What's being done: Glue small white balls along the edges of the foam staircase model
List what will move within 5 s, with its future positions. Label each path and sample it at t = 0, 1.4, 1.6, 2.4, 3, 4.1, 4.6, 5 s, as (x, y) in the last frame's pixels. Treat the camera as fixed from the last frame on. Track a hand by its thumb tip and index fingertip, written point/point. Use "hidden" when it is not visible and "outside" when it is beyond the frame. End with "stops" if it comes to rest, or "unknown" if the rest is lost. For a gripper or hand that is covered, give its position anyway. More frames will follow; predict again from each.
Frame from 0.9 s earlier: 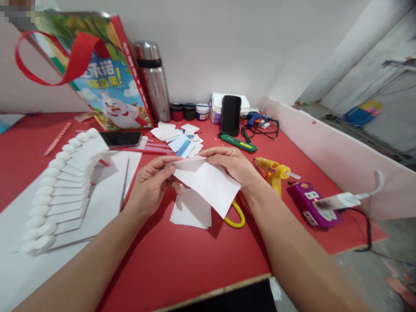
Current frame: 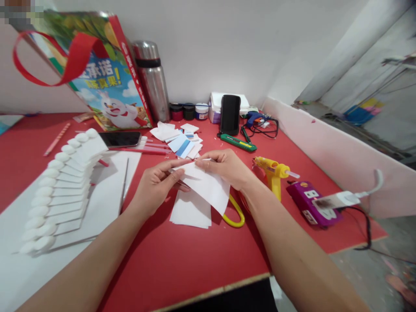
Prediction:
left hand: (188, 170)/(189, 160) (182, 172)/(187, 165) (186, 172)/(187, 166) (188, 171)/(189, 164) (188, 173)/(189, 165) (182, 169)/(181, 166) (190, 177)/(191, 173) (191, 174)/(189, 177)
right hand: (194, 163)/(195, 166) (203, 174)/(196, 168) (203, 174)/(195, 168) (200, 173)/(195, 166) (199, 172)/(194, 166) (213, 158)/(217, 152) (188, 178)/(200, 175) (184, 180)/(199, 177)

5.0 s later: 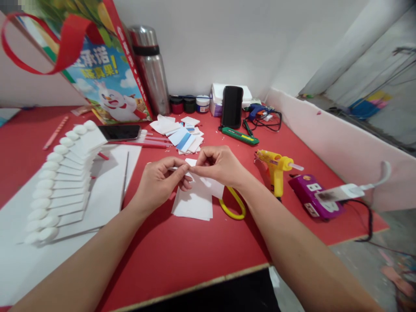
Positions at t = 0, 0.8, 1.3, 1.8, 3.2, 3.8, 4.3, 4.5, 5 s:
white tissue paper piece: (208, 183) (209, 190) (208, 184) (207, 180) (211, 182) (208, 188) (221, 198) (225, 197) (232, 196)
left hand: (192, 166)/(190, 170) (184, 157)/(182, 172) (187, 163)/(189, 164) (188, 166)/(188, 172) (190, 166)/(190, 165) (182, 163)/(181, 162) (184, 168)/(185, 163) (181, 166)/(183, 161) (192, 172)/(191, 179)
right hand: (185, 172)/(200, 170) (198, 149)/(212, 156) (187, 172)/(190, 178) (187, 170)/(195, 174) (194, 169)/(199, 176) (189, 175)/(189, 175) (177, 175)/(184, 185) (182, 173)/(189, 184) (191, 172)/(196, 184)

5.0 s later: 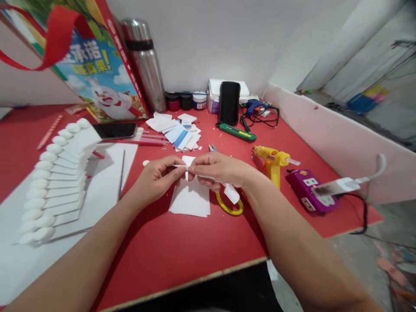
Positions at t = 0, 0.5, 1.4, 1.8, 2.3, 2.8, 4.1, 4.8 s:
white tissue paper piece: (229, 192) (229, 191) (220, 195) (222, 197) (216, 195) (220, 194) (210, 188) (211, 187)
left hand: (188, 169)/(188, 176) (186, 174)/(189, 179) (184, 166)/(183, 181) (185, 168)/(183, 182) (181, 162)/(185, 182) (183, 168)/(179, 178) (180, 165)/(178, 177) (180, 165)/(176, 177)
right hand: (187, 169)/(192, 180) (193, 170)/(198, 179) (190, 169)/(195, 177) (191, 172)/(196, 179) (190, 169)/(192, 180) (188, 170)/(199, 175) (183, 159)/(188, 168) (184, 163)/(190, 166)

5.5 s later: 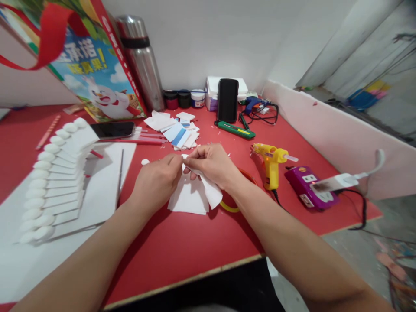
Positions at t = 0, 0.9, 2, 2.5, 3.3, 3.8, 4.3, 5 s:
white tissue paper piece: (209, 189) (212, 189) (204, 176) (204, 181) (199, 180) (197, 177) (199, 172) (199, 176)
left hand: (179, 166)/(176, 170) (182, 162)/(189, 161) (180, 160)/(185, 162) (179, 158)/(184, 157) (177, 163)/(185, 154) (180, 158)/(186, 151) (176, 156)/(182, 153) (179, 156)/(183, 153)
right hand: (183, 162)/(185, 167) (184, 160)/(186, 164) (186, 149)/(189, 159) (182, 157)/(182, 161) (183, 157)/(184, 168) (182, 155)/(181, 163) (186, 144)/(178, 160) (174, 154)/(179, 166)

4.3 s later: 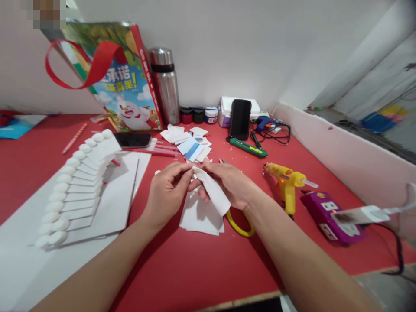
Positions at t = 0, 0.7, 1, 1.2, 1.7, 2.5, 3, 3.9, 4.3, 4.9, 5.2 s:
white tissue paper piece: (213, 190) (212, 194) (213, 195) (196, 174) (199, 175) (195, 172) (198, 173) (211, 191) (209, 183) (197, 171) (199, 169)
right hand: (201, 160)/(193, 176) (191, 170)/(193, 181) (195, 171)/(196, 182) (196, 174)/(201, 190) (199, 172)/(198, 185) (195, 172)/(194, 179) (196, 170)/(196, 179) (195, 168)/(198, 178) (196, 165)/(195, 181) (196, 171)/(196, 185) (199, 170)/(197, 181)

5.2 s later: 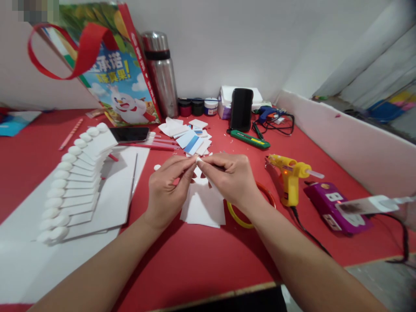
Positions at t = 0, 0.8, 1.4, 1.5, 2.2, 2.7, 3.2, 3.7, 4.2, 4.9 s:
white tissue paper piece: (198, 161) (197, 165) (205, 174) (204, 174) (197, 161) (194, 165) (194, 162) (197, 167) stops
left hand: (194, 168)/(202, 160) (193, 165)/(200, 162) (192, 164)/(198, 161) (192, 164)/(197, 160) (193, 168)/(202, 159) (194, 167)/(199, 169) (194, 166)/(199, 163) (198, 170)/(199, 167) (196, 166)/(197, 165) (195, 169)/(200, 166)
right hand: (199, 162)/(197, 174) (194, 164)/(194, 173) (196, 161)/(196, 176) (195, 162)/(194, 176) (199, 164)/(209, 180) (196, 170)/(202, 182) (195, 167)/(201, 181) (200, 169)/(206, 181) (195, 165)/(200, 177) (199, 165)/(203, 179)

